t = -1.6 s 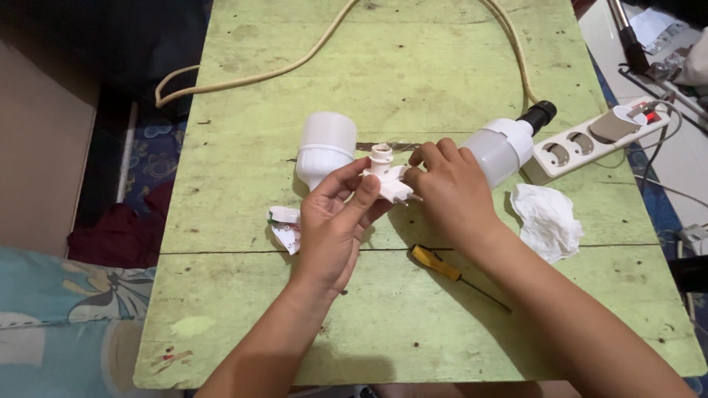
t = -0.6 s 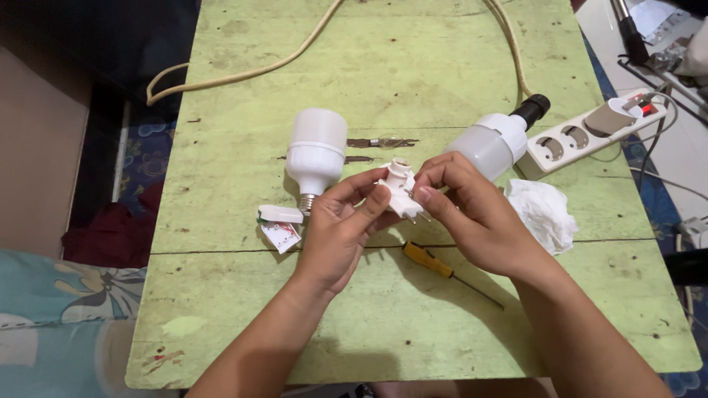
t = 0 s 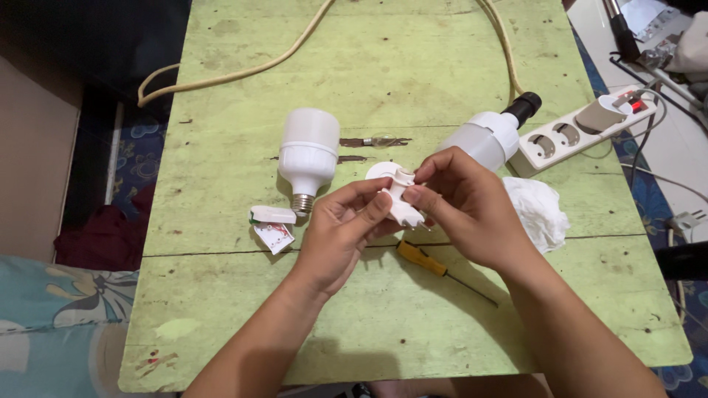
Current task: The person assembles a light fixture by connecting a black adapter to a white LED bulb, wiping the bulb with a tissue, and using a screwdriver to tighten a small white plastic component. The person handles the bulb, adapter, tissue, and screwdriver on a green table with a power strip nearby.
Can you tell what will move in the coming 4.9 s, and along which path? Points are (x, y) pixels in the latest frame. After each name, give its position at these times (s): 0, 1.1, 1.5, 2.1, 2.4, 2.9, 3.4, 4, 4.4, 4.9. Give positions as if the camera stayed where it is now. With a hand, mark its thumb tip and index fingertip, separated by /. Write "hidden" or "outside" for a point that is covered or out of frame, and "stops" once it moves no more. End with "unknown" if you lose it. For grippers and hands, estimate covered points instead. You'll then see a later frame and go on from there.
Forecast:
small white plastic plug-in lamp socket: (404, 201) (400, 212) (395, 197) (391, 198) (393, 200) (387, 198) (397, 208) (401, 216) stops
yellow-handled screwdriver: (438, 269) (438, 269) (438, 269) (438, 269) (438, 269) (425, 259) (495, 167) (469, 176) (470, 176) (468, 170)
left hand: (383, 197)/(395, 183) (376, 190)/(385, 207) (377, 194)/(392, 188) (359, 184)/(393, 176) (380, 199)/(390, 190) (367, 190)/(377, 196) (381, 197)/(383, 211) (387, 203)/(391, 213) (389, 203)/(391, 212) (395, 208)/(394, 211)
right hand: (412, 193)/(419, 182) (414, 220)/(401, 200) (411, 208)/(403, 187) (406, 210)/(399, 188) (406, 214)/(400, 189) (416, 273)/(425, 245) (516, 168)/(526, 142) (483, 180)/(491, 146) (484, 180)/(496, 147) (477, 169)/(494, 142)

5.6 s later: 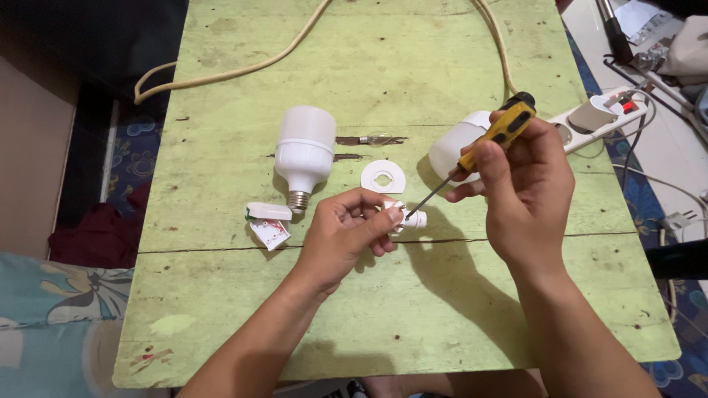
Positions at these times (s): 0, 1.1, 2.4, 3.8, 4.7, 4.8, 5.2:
yellow-handled screwdriver: (473, 159) (444, 179) (485, 175) (492, 189) (487, 184) (492, 189) (485, 182)
left hand: (395, 214)/(396, 209) (394, 207)/(400, 217) (407, 210)/(403, 227) stops
right hand: (485, 147)/(493, 122) (451, 181)/(470, 143) (490, 168)/(479, 134) (471, 182)/(493, 150) (481, 176)/(499, 156) (472, 175)/(501, 151) (479, 178)/(502, 157)

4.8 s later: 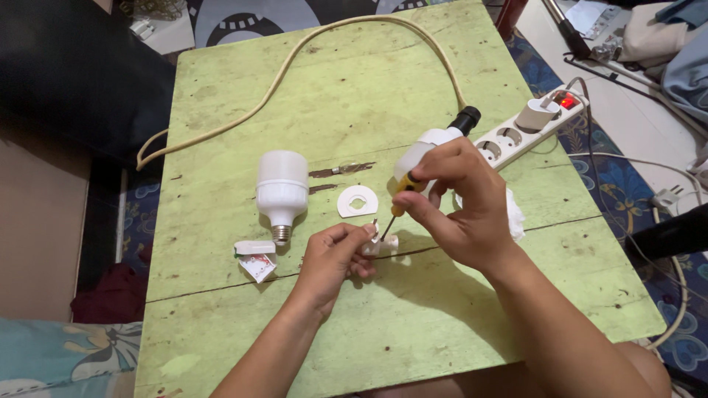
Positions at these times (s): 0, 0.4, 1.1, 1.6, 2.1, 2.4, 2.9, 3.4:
yellow-handled screwdriver: (400, 203) (397, 199) (397, 203) (393, 200) (386, 204) (386, 202) (383, 208) (390, 206)
right hand: (401, 193)/(416, 169) (410, 194)/(418, 174) (398, 197)/(414, 171) (406, 192)/(410, 173) (393, 195)/(408, 172) (399, 197)/(396, 172) (389, 211)/(404, 182) (389, 199)/(401, 169)

